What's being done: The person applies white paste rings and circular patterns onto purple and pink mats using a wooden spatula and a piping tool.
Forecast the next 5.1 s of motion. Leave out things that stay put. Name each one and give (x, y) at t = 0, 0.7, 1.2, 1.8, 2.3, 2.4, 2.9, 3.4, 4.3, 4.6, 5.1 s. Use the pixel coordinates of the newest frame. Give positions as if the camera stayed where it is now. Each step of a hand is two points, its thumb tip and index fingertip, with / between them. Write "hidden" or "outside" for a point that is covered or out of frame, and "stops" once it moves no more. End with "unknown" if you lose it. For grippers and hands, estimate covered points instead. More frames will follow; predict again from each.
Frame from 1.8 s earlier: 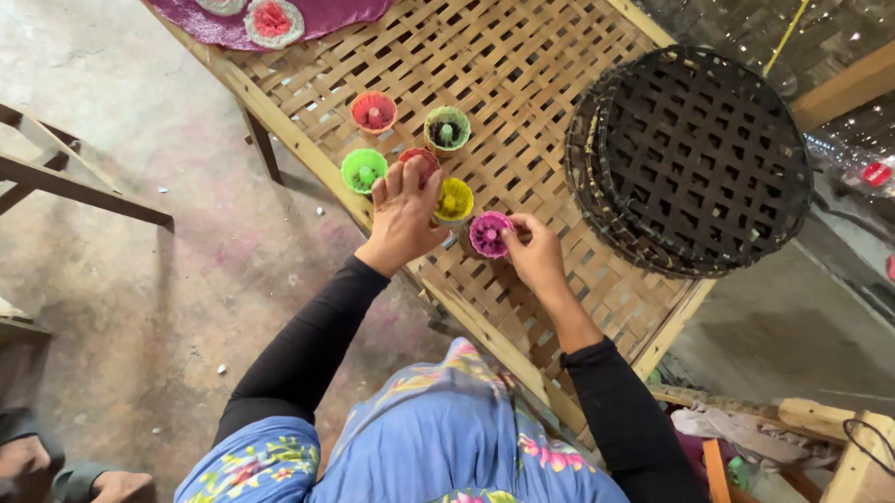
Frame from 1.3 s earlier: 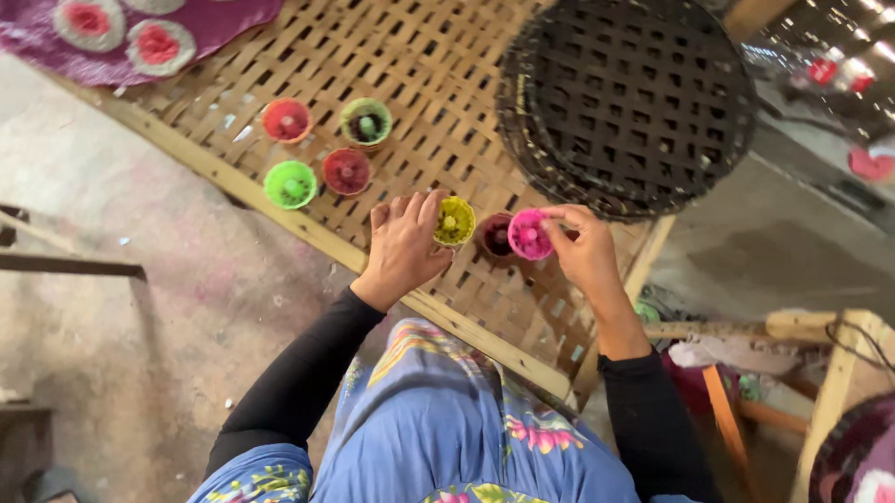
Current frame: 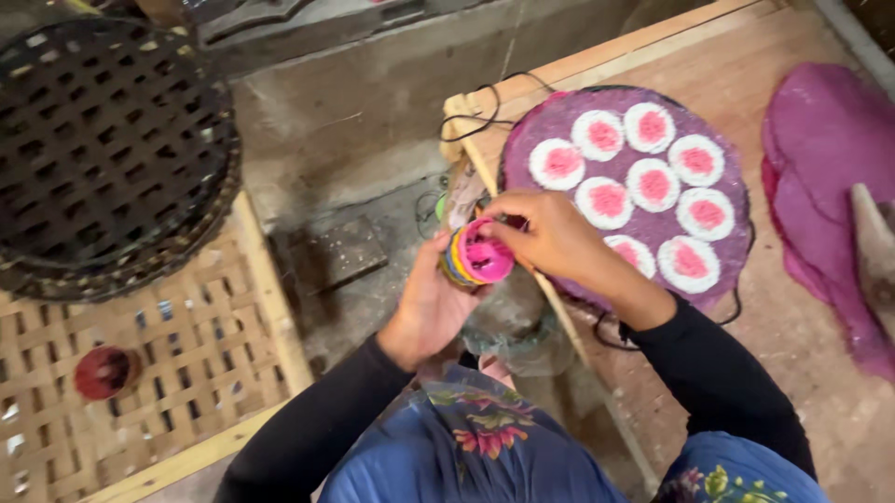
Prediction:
pink plastic mold cup: (485, 251) (598, 77) (619, 46) stops
yellow plastic mold cup: (460, 256) (558, 174) (583, 148) (721, 71) (784, 47) stops
blue plastic mold cup: (452, 260) (527, 195) (547, 166) (589, 164) (628, 189) (644, 202) (795, 221) (783, 190) (646, 185) stops
yellow plastic mold cup: hidden hidden hidden hidden (626, 180) (635, 197) (787, 214) (894, 338) stops
round black woven tray: (101, 140) (101, 140) (101, 140) (101, 140) (101, 140) (101, 140) (101, 140) (101, 140) (101, 140) (101, 140) (177, 26)
left hand: (442, 234)/(477, 229) (512, 166)/(553, 166) (537, 142)/(578, 149) (554, 141)/(591, 158) (596, 162)/(631, 181) (610, 178)/(642, 199) (645, 235)/(657, 247) (528, 197)/(544, 199) (326, 256)/(318, 244) (295, 310)/(274, 301) (250, 308)/(242, 300)
right hand: (486, 233)/(479, 218) (604, 60)/(601, 52) (575, 135)/(568, 113) (737, 64)/(741, 61) (648, 183)/(642, 160) (654, 197)/(646, 174) (804, 216)/(815, 207) (803, 188)/(803, 180) (480, 193)/(473, 180) (334, 59)/(355, 71) outside

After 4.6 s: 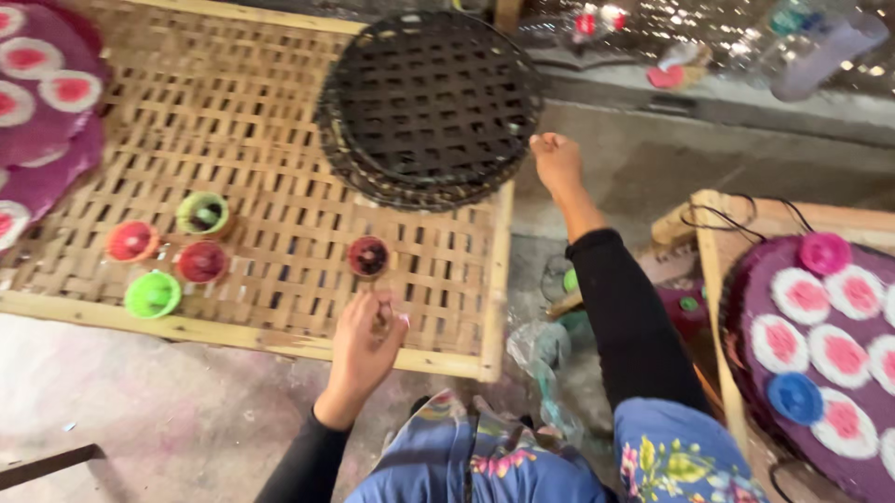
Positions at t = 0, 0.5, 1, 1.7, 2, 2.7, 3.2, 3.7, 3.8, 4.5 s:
round black woven tray: (436, 101) (442, 54) (806, 376) outside outside stops
left hand: (400, 319)/(390, 301) (365, 295)/(364, 284) (500, 327)/(534, 319) outside outside outside outside outside outside outside
right hand: (531, 135)/(539, 151) (534, 73)/(533, 68) outside outside outside outside outside outside outside outside

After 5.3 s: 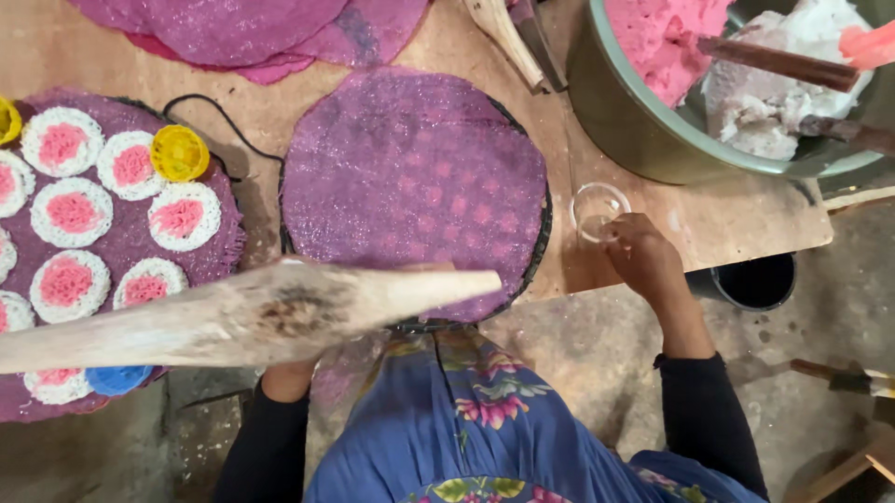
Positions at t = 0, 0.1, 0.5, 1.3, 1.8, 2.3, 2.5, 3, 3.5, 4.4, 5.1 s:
round black woven tray: (415, 207) (415, 207) (415, 207) (426, 196) (453, 189) (435, 204) stops
wooden dough press with brass barrel: (280, 313) (267, 309) (236, 304) (254, 261) (312, 237) (386, 266) (417, 239) (375, 262) (382, 256) (389, 238) (414, 217)
white plastic ring: (600, 212) (606, 209) (497, 221) (468, 258) stops
left hand: (338, 293)/(318, 262) (322, 295)/(300, 267) (302, 295)/(274, 277) (316, 284)/(250, 253) (366, 270)/(312, 232) (408, 292)/(377, 249) (433, 293)/(409, 254) (148, 239)/(245, 226) (190, 212)/(254, 242) (222, 195)/(270, 225) (248, 173)/(299, 170)
right hand: (614, 244)/(609, 230) (620, 238)/(618, 228) (523, 258)/(514, 243) (472, 347)/(457, 315) (500, 296)/(500, 238) (465, 233)/(449, 199) (523, 313)/(491, 272) (520, 236)/(518, 268) (495, 250)/(516, 274) (488, 246)/(531, 250) (510, 227)/(552, 242)

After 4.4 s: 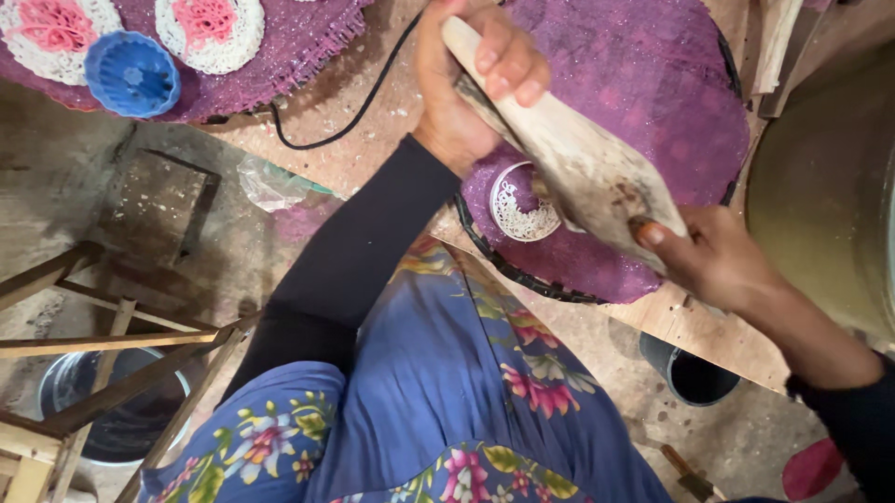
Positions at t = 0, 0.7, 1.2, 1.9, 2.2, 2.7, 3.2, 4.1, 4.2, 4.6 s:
wooden dough press with brass barrel: (587, 168) (634, 162) (631, 125) (589, 93) (576, 77) (649, 77) (609, 22) (535, 55) (539, 54) (554, 78)
white plastic ring: (526, 201) (526, 201) (526, 201) (526, 197) (543, 201) (610, 261) stops
left hand: outside/(471, 65) outside/(558, 22) (620, 187)/(620, 99) (602, 162)/(586, 85) (596, 151)/(579, 89) (657, 174)/(663, 126) (625, 124)/(627, 76) (576, 122)/(557, 69) (576, 126)/(554, 70) (578, 140)/(552, 73)
right hand: (642, 229)/(661, 253) (676, 224)/(685, 258) (607, 240)/(606, 217) (529, 244)/(575, 160) (542, 246)/(596, 163) (576, 265)/(629, 205) (585, 221)/(565, 204) (549, 203)/(564, 201) (559, 205)/(564, 194) (546, 200)/(559, 187)

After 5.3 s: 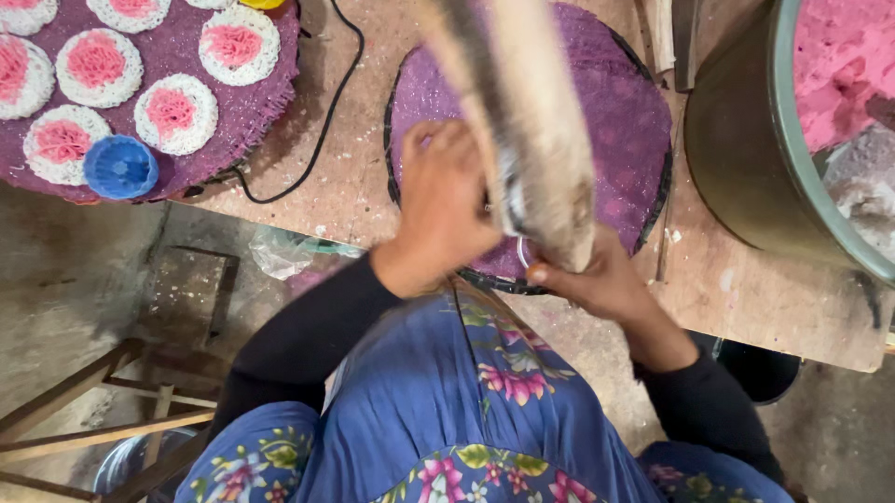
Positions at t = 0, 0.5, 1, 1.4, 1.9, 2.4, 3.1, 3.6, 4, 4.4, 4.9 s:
round black woven tray: (529, 151) (516, 155) (517, 176) (520, 145) stops
round purple mesh mat: (531, 142) (531, 142) (522, 171) (525, 137) stops
wooden dough press with brass barrel: (531, 154) (724, 190) (730, 184) (695, 155) (674, 157) (525, 144) (459, 149) (485, 159) (484, 147) (526, 151) (537, 140)
white plastic ring: (545, 251) (545, 251) (545, 251) (545, 251) (450, 194) (467, 197) stops
left hand: (516, 198)/(506, 140) (485, 285)/(470, 320) (422, 247)/(420, 259) (413, 184)/(362, 127) (453, 237)/(415, 164) (425, 16)/outside (267, 26)/(331, 67) (318, 54)/(365, 97) (304, 22)/(366, 68) (490, 159)/(490, 134) (481, 150)/(486, 172)
right hand: (536, 277)/(540, 238) (666, 279)/(650, 227) (680, 262)/(663, 215) (643, 262)/(635, 230) (625, 259)/(619, 239) (599, 263)/(563, 239) (525, 192)/(547, 219) (541, 205)/(586, 237) (539, 209)/(558, 190) (565, 226)/(567, 205) (569, 212)/(570, 191)

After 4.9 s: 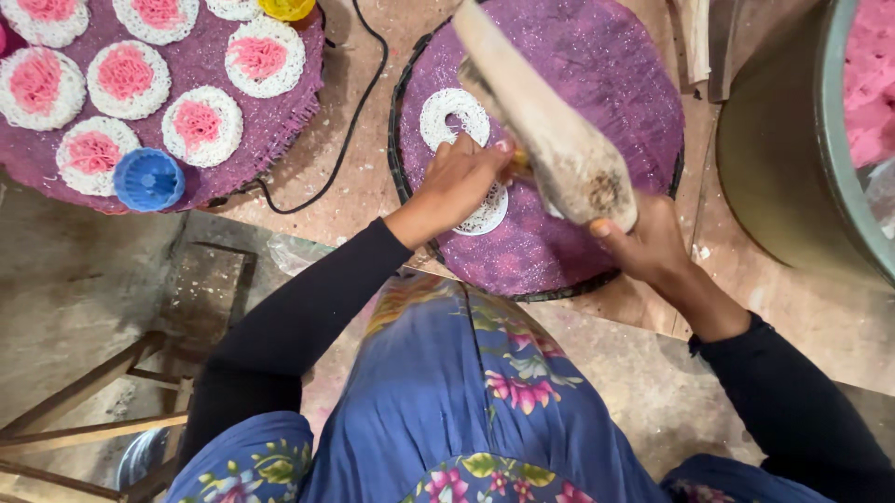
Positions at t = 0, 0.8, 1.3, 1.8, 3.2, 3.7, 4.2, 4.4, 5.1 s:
wooden dough press with brass barrel: (559, 147) (543, 134) (536, 256) (618, 238) (463, 105) (410, 80) (466, 42) (502, 48) (574, 92)
left hand: (500, 156)/(505, 177) (529, 206)/(529, 118) (554, 255)/(563, 214) (482, 253)/(490, 218) (391, 217)/(390, 155) (387, 160)/(372, 144) (466, 152)/(444, 100) (500, 164)/(479, 96) (654, 128)/(669, 40)
right hand: (591, 223)/(591, 199) (582, 215)/(578, 204) (692, 196)/(677, 83) (638, 238)/(725, 229) (708, 138)/(737, 116) outside outside outside outside

